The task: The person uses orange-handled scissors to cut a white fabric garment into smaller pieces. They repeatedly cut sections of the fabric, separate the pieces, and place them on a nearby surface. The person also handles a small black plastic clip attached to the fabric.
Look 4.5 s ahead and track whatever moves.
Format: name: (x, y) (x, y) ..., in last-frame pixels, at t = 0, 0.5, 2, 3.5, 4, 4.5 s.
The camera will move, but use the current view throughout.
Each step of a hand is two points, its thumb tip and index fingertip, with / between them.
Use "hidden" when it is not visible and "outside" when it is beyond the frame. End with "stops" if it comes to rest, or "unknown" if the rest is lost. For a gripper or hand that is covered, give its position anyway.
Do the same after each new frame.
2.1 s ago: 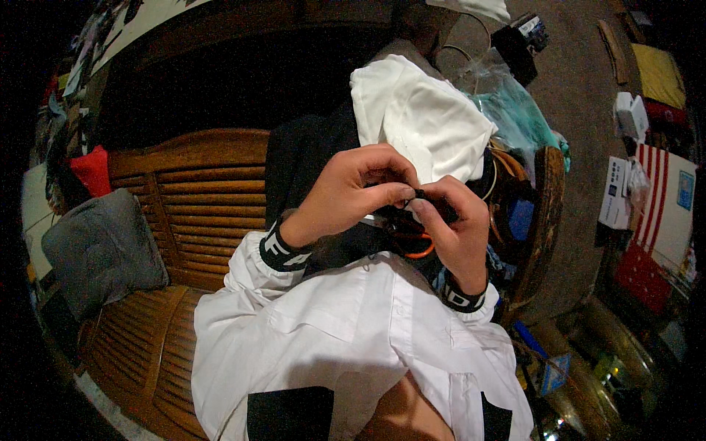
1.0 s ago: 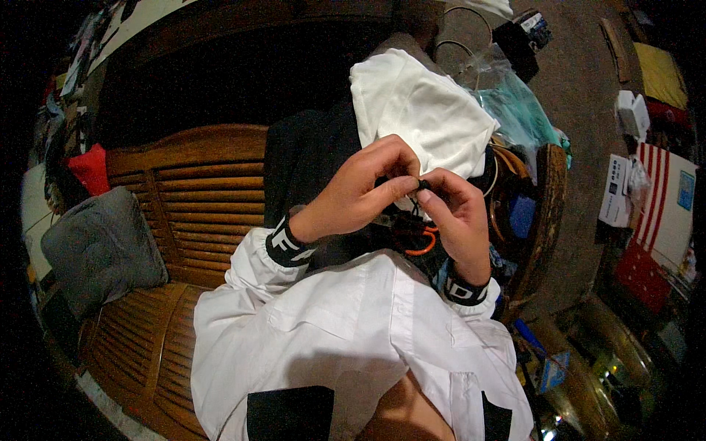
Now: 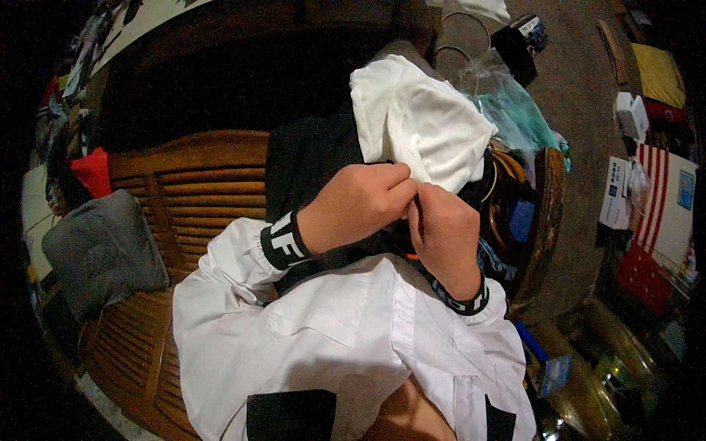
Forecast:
black drawstring cord with plastic clips: (416, 194) hidden (415, 192) (412, 187) (408, 193) (412, 178)
left hand: (402, 205)/(406, 189) (391, 174)/(394, 166) (407, 196)/(413, 179) (400, 185)/(404, 176) (395, 193)/(404, 182) (399, 177)/(400, 171)
right hand: (413, 201)/(423, 205) (387, 244)/(392, 240) (410, 195)/(409, 201) (408, 194)/(414, 197) (408, 200)/(411, 203) (409, 183)/(416, 175)

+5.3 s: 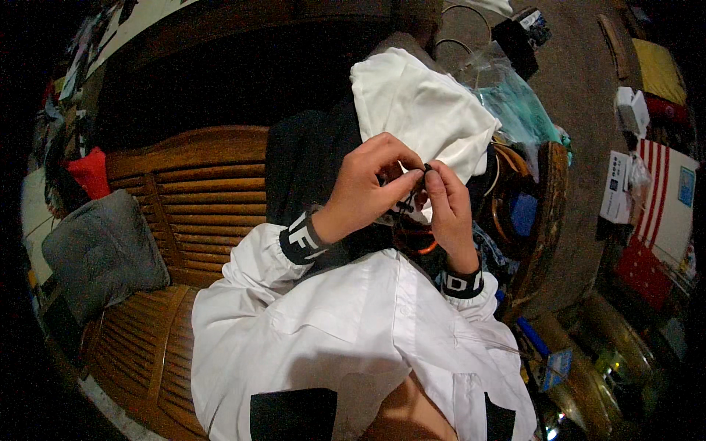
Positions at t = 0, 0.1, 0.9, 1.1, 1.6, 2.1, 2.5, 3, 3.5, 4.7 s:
black drawstring cord with plastic clips: (426, 172) (425, 172) (420, 187) (418, 186) (418, 181) (417, 191) (417, 179) (419, 178) (423, 181) (444, 176)
left hand: (415, 177)/(414, 167) (416, 176)/(415, 167) (411, 184)/(414, 174) (412, 185)/(414, 176) (409, 178)/(414, 169) (411, 189)/(416, 180) (411, 173)/(407, 165) (409, 177)/(405, 168) (412, 178)/(408, 171) (400, 165)/(403, 158)
right hand: (427, 177)/(417, 175) (427, 176)/(416, 175) (421, 190)/(414, 189) (418, 190)/(415, 188) (420, 186)/(419, 181) (421, 196)/(423, 194) (425, 180)/(438, 172) (423, 183)/(433, 175) (420, 181)/(433, 167) (456, 178)/(472, 158)

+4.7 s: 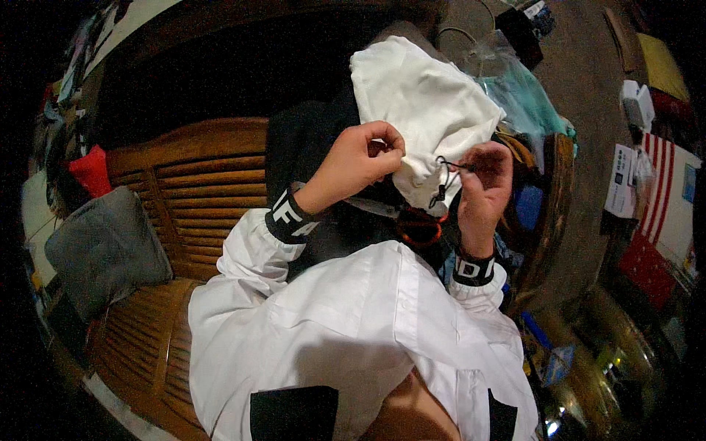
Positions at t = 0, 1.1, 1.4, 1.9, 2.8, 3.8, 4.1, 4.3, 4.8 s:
black drawstring cord with plastic clips: (447, 169) (428, 162) (427, 161) (421, 172) (418, 151) (410, 163) (404, 165) (418, 158) (415, 156)
left hand: (402, 157)/(405, 150) (428, 166)/(430, 152) (418, 166)/(423, 157) (411, 164)/(419, 162) (409, 160)/(406, 144) (398, 162)/(395, 157) (399, 157)/(399, 150) (402, 161)/(393, 150) (404, 159)/(398, 151)
right hand: (459, 171)/(476, 151) (434, 166)/(439, 161) (431, 168)/(435, 159) (428, 171)/(412, 171) (417, 162)/(423, 155) (414, 176)/(416, 163) (411, 173)/(414, 167) (419, 165)/(422, 160) (415, 167)/(421, 161)

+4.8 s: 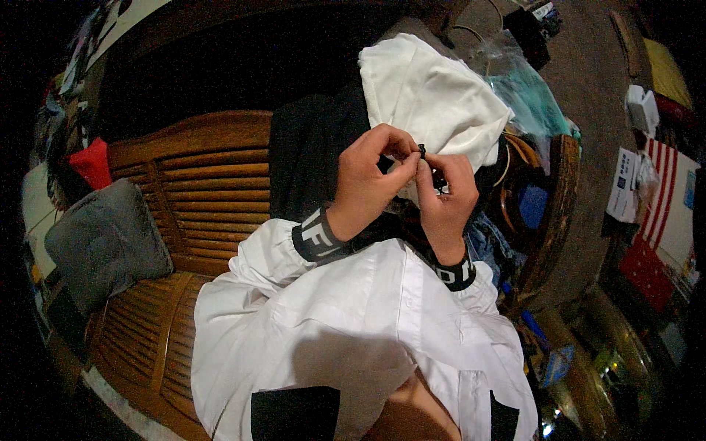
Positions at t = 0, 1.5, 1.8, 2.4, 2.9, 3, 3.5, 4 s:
black drawstring cord with plastic clips: (422, 153) (420, 163) (418, 158) (425, 154) (425, 141) (423, 138) (227, 79) (56, 228)
left hand: (412, 156)/(406, 147) (409, 163)/(408, 156) (411, 154)/(410, 147) (384, 135)/(384, 129) (408, 157)/(399, 130) (411, 157)/(406, 135) (224, 79)/(249, 78) (67, 224)/(79, 228)
right hand: (422, 164)/(428, 158) (423, 173)/(430, 158) (426, 168)/(426, 153) (464, 157)/(482, 140) (434, 165)/(449, 149) (428, 167)/(443, 148) (419, 177)/(430, 148) (480, 159)/(479, 143)

